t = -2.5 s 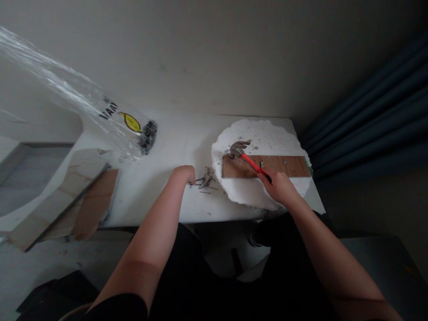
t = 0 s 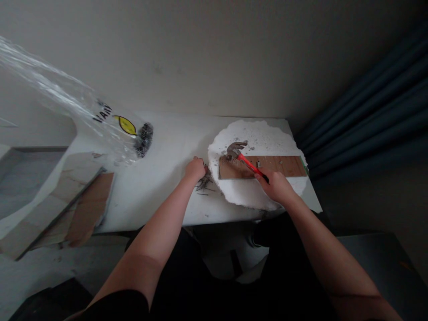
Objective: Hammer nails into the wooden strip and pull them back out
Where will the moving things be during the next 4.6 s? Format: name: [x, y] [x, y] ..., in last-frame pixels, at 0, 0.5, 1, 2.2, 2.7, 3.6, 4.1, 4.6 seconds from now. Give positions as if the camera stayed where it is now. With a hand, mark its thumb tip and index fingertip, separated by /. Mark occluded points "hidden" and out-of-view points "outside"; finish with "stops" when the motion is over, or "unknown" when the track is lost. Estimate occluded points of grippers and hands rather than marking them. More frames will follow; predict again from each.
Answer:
small metal nail: hidden hidden [205, 150] [226, 158] [225, 157] [226, 159] stops
left hand: [206, 167]/[203, 165] [205, 167]/[206, 168] [208, 151]/[207, 147] [224, 159]/[227, 157] [225, 161]/[225, 154] [225, 162]/[222, 154] stops

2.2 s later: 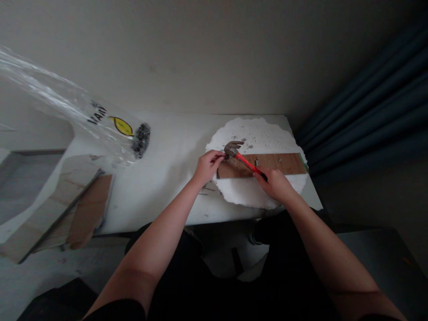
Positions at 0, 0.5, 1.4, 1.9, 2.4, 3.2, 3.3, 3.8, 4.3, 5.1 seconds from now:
claw hammer with red and black handle: [244, 160] [244, 160] [247, 159] [244, 160] [245, 158] [247, 157] [250, 150] [252, 154] [251, 160] [251, 160]
left hand: [222, 158]/[225, 156] [222, 160]/[223, 153] [223, 161]/[219, 153] [223, 161]/[218, 152] [224, 162]/[217, 152] [211, 160]/[214, 150] [206, 158]/[207, 147] [206, 155]/[208, 148] [226, 162]/[226, 163] [224, 160]/[224, 157]
right hand: [255, 174]/[253, 173] [255, 175]/[253, 173] [260, 175]/[256, 169] [257, 174]/[254, 171] [257, 174]/[254, 171] [260, 173]/[256, 168] [260, 172]/[256, 166] [262, 172]/[259, 166] [262, 173]/[259, 170] [261, 173]/[259, 171]

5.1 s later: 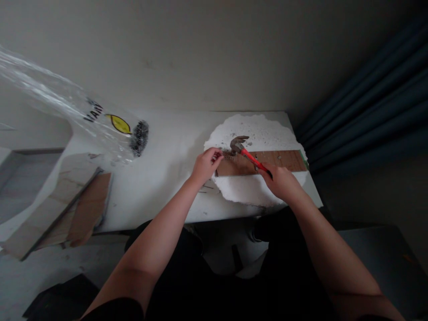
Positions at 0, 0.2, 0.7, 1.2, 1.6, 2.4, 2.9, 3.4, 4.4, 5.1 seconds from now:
claw hammer with red and black handle: [250, 157] [250, 156] [250, 156] [246, 157] [245, 158] [239, 160] [247, 157] stops
small metal nail: hidden hidden hidden hidden hidden hidden hidden [195, 155] [224, 156] [224, 156]
left hand: [222, 157]/[223, 155] [221, 158]/[223, 155] [221, 159]/[223, 156] [220, 160]/[221, 154] [221, 163]/[219, 150] [204, 156]/[207, 146] [197, 179]/[197, 179] [197, 158]/[198, 159] [223, 157]/[226, 156] [223, 156]/[226, 156]
right hand: [260, 170]/[258, 169] [260, 171]/[258, 168] [260, 170]/[258, 169] [258, 173]/[256, 167] [256, 173]/[254, 169] [252, 175]/[250, 171] [257, 172]/[256, 166] stops

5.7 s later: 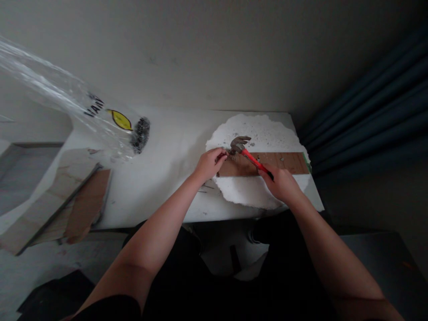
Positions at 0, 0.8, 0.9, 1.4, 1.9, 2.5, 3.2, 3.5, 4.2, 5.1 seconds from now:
claw hammer with red and black handle: [251, 157] [251, 155] [253, 155] [252, 155] [250, 157] [276, 151] [254, 156] [249, 157] [258, 156] [261, 150]
left hand: [225, 157]/[227, 156] [225, 158]/[227, 157] [226, 158]/[226, 158] [226, 158]/[227, 158] [226, 159]/[226, 160] [227, 160]/[228, 160] [226, 162]/[226, 157] [215, 156]/[219, 149] [229, 160]/[228, 159] [209, 151]/[214, 144]
right hand: [261, 172]/[258, 167] [263, 173]/[260, 167] [263, 173]/[259, 168] [263, 173]/[259, 168] [262, 174]/[258, 168] [274, 177]/[274, 176] [266, 188]/[267, 194] stops

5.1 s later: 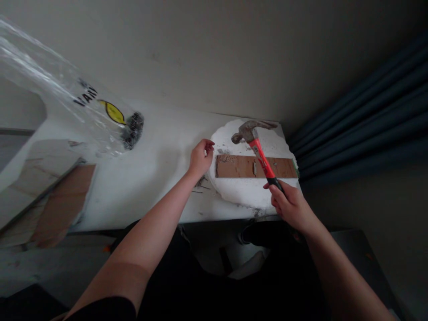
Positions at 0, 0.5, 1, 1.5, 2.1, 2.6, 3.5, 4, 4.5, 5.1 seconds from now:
claw hammer with red and black handle: [260, 154] [262, 154] [250, 162] [250, 163] [253, 159] [254, 162] stops
left hand: [208, 153]/[213, 146] [207, 151]/[212, 149] [194, 176]/[193, 176] [188, 179]/[189, 179] [220, 157]/[219, 156] [226, 156]/[225, 155] stops
right hand: [266, 187]/[264, 194] [271, 187]/[268, 192] [258, 184]/[255, 188] [257, 185]/[255, 189] [261, 179]/[262, 185] [265, 183]/[266, 189] stops

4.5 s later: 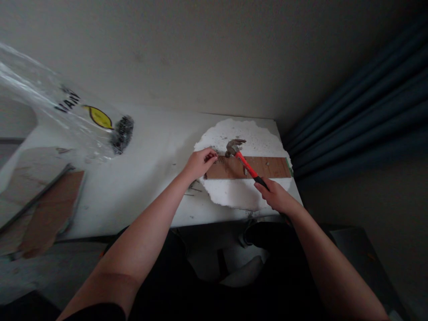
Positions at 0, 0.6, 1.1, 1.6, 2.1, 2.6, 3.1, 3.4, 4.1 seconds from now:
claw hammer with red and black handle: [244, 162] [244, 163] [249, 156] [235, 165] stops
left hand: [216, 158]/[217, 159] [216, 159]/[217, 159] [217, 160]/[217, 161] [216, 160]/[213, 162] [216, 161]/[214, 162] [216, 161]/[215, 163] [215, 163]/[214, 163] [208, 158]/[211, 151] [207, 155]/[208, 151]
right hand: [255, 185]/[255, 188] [255, 185]/[257, 189] [263, 190]/[260, 192] [251, 193]/[253, 198] [250, 193]/[252, 197] [249, 194]/[252, 199] [249, 194]/[250, 198] stops

